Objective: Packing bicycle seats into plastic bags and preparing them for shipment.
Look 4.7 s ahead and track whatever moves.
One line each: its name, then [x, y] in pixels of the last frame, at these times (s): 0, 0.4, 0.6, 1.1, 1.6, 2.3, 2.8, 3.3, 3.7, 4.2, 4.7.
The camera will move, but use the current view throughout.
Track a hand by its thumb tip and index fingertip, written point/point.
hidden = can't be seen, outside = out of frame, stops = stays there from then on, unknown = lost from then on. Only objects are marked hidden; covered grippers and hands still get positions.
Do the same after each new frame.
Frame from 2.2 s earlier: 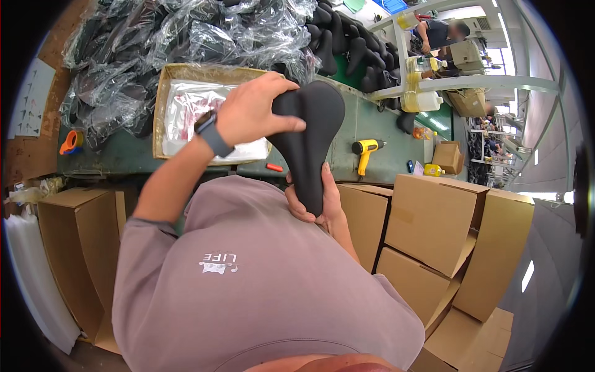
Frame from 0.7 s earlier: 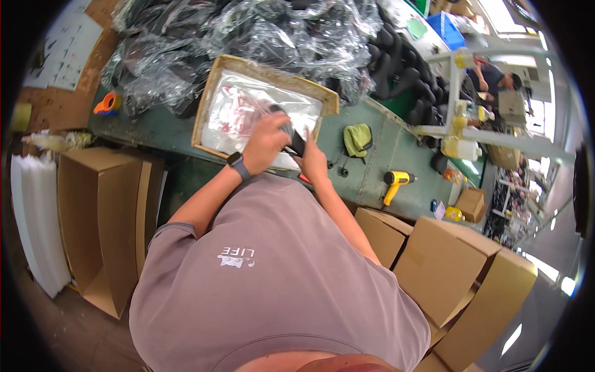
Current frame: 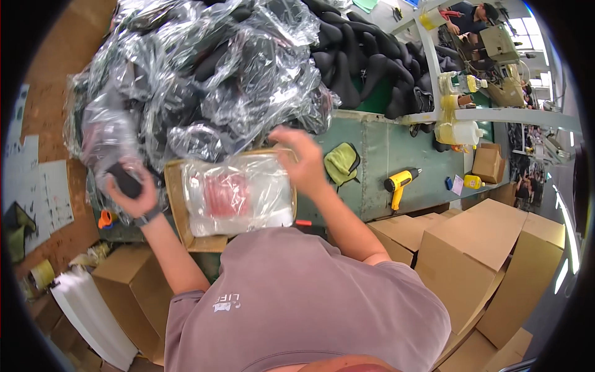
black bicycle seat: [354, 51] [353, 46] [350, 44] [340, 189] [318, 264] [356, 284] [292, 244] [243, 279] [247, 225] [112, 102] hidden
black bicycle seat: hidden hidden hidden hidden hidden hidden hidden hidden hidden [365, 98] [352, 121]
clear plastic bag: [234, 195] [234, 195] [234, 195] [234, 195] [234, 195] [231, 195] [229, 232] [220, 259] [222, 209] [89, 123] hidden
left hand: [111, 182]/[118, 163] [204, 161]/[200, 156] [257, 194]/[259, 182] [265, 203]/[258, 184] [334, 302]/[351, 287] [265, 193]/[259, 191] [261, 231]/[267, 233] [222, 244]/[224, 237] [227, 233]/[239, 226] [33, 140]/[28, 139] [259, 170]/[259, 154]
right hand: [278, 146]/[278, 133] [338, 68]/[355, 66] [338, 67]/[350, 67] [338, 212]/[351, 200] [345, 248]/[315, 253] [329, 278]/[336, 269] [300, 235]/[287, 224] [270, 269]/[255, 248] [270, 219]/[258, 204] [376, 114]/[389, 105] [356, 143]/[370, 136]

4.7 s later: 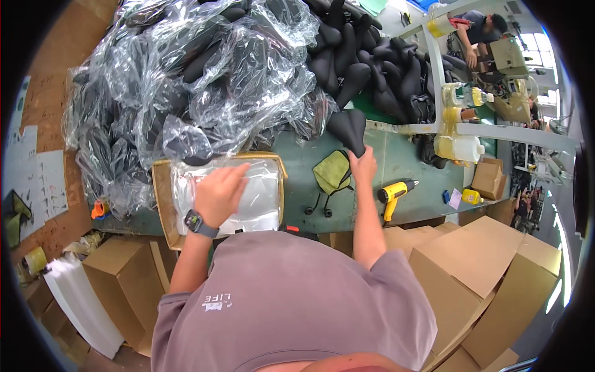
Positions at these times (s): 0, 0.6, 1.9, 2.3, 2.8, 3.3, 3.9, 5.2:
black bicycle seat: [350, 129] [271, 239] [231, 204] [226, 209] [284, 172] [157, 68] hidden hidden
black bicycle seat: [355, 81] [355, 81] [355, 81] [355, 81] [355, 81] [356, 83] [363, 121] [280, 270]
clear plastic bag: [232, 195] [232, 195] [216, 217] [179, 224] [283, 124] [140, 86] hidden hidden
left hand: [241, 178]/[242, 163] [304, 282]/[320, 266] [211, 221]/[216, 214] [224, 232]/[226, 224] [239, 145]/[243, 143] [52, 133]/[56, 122] [217, 180]/[204, 160] [248, 262]/[256, 247]
right hand: [352, 153]/[367, 146] [305, 268]/[276, 284] [241, 229]/[244, 216] [257, 253]/[248, 225] [314, 197]/[320, 162] [341, 97]/[345, 103] [368, 167]/[340, 156] [305, 294]/[261, 297]

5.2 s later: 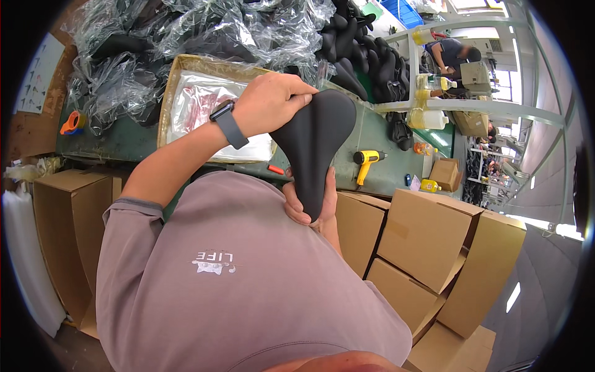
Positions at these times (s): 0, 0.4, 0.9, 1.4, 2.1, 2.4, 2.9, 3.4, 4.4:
black bicycle seat: [313, 139] [311, 131] [312, 158] [255, 124] [145, 27] hidden hidden hidden hidden
black bicycle seat: [336, 39] [336, 39] [336, 39] [336, 39] [336, 39] [325, 40] [371, 74] [331, 105] [326, 136]
clear plastic bag: [209, 112] [209, 112] [219, 117] [236, 104] [120, 39] hidden hidden hidden hidden
left hand: [308, 97]/[313, 91] [273, 97]/[272, 97] [252, 123]/[251, 124] [259, 121]/[260, 120] [131, 44]/[135, 43] [212, 51]/[199, 43] [312, 86]/[313, 57] [327, 137]/[321, 102] [320, 112]/[309, 90]
right hand: [337, 166]/[288, 171] [337, 159]/[287, 159] [301, 172]/[302, 172] [264, 151]/[277, 123] [325, 52]/[336, 47] [320, 55]/[335, 42] [376, 87]/[385, 76] [348, 124]/[322, 112] [349, 149]/[297, 153]

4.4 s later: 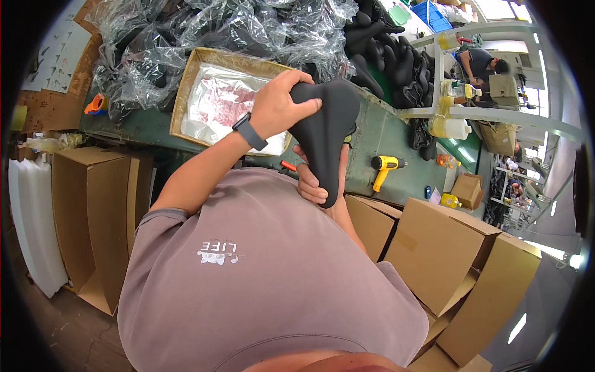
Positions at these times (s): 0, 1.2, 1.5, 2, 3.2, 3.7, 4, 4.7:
black bicycle seat: [325, 130] [320, 151] [289, 116] [267, 95] [226, 45] [162, 19] hidden hidden
clear plastic bag: [228, 104] [238, 109] [230, 105] [220, 113] [203, 32] [161, 19] hidden hidden
left hand: [319, 104]/[311, 83] [273, 122]/[270, 123] [256, 118]/[260, 119] [193, 112]/[198, 111] [169, 97]/[186, 88] [170, 33]/[162, 32] [255, 117]/[261, 103] [272, 114]/[275, 106]
right hand: [351, 146]/[295, 146] [307, 167]/[318, 163] [286, 136]/[289, 127] [270, 118]/[263, 113] [212, 85]/[228, 74] [283, 112]/[300, 97] [359, 97]/[370, 94] [376, 70]/[378, 79]

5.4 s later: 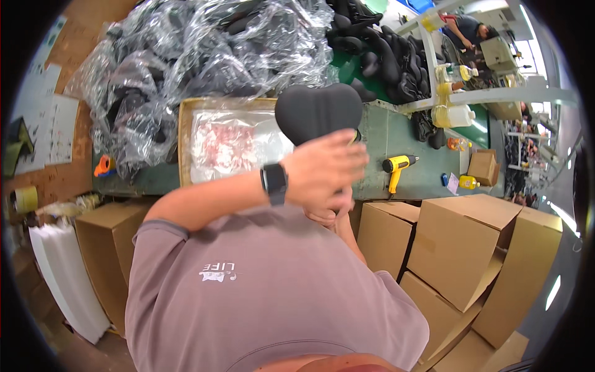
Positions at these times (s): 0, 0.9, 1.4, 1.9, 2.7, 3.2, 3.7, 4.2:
black bicycle seat: [319, 126] [358, 178] [358, 166] [275, 138] [183, 121] [117, 77] hidden hidden
clear plastic bag: [232, 147] [235, 147] [239, 146] [213, 160] [172, 136] [126, 76] hidden hidden
left hand: [347, 198]/[363, 171] [276, 151]/[267, 148] [251, 154]/[252, 149] [192, 194]/[185, 184] [146, 212]/[138, 201] [146, 178]/[130, 159] [282, 159]/[287, 141] [316, 162]/[316, 147]
right hand: [347, 163]/[308, 166] [367, 210]/[337, 214] [344, 188]/[348, 181] [277, 188]/[268, 173] [188, 134]/[189, 128] [147, 112]/[142, 91] [356, 144]/[357, 144] [401, 86]/[393, 92]

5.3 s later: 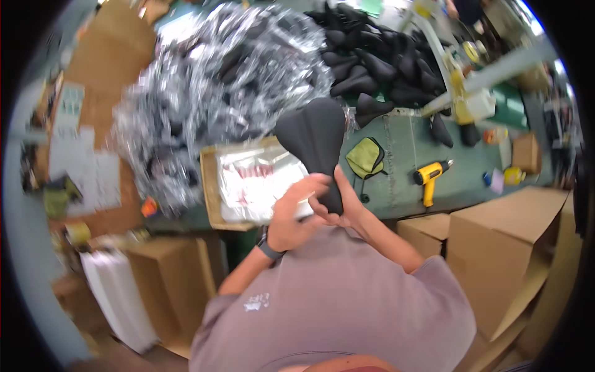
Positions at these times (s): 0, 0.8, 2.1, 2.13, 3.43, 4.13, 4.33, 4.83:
black bicycle seat: [315, 141] [236, 220] [287, 191] [282, 194] [168, 112] hidden hidden hidden
black bicycle seat: hidden hidden hidden hidden hidden [410, 78] [414, 79] [394, 134]
clear plastic bag: [256, 183] [256, 183] [256, 177] [253, 178] [175, 105] hidden hidden hidden
left hand: [324, 215]/[321, 184] [267, 179]/[262, 158] [283, 182]/[282, 181] [279, 182]/[278, 180] [178, 138]/[180, 133] [287, 174]/[285, 156] [290, 167]/[292, 156] [347, 165]/[340, 117]
right hand: [338, 168]/[313, 193] [317, 211]/[291, 241] [309, 201]/[317, 183] [308, 202]/[314, 182] [249, 191]/[239, 177] [401, 89]/[424, 81] [408, 90]/[423, 83] [414, 129]/[421, 115]

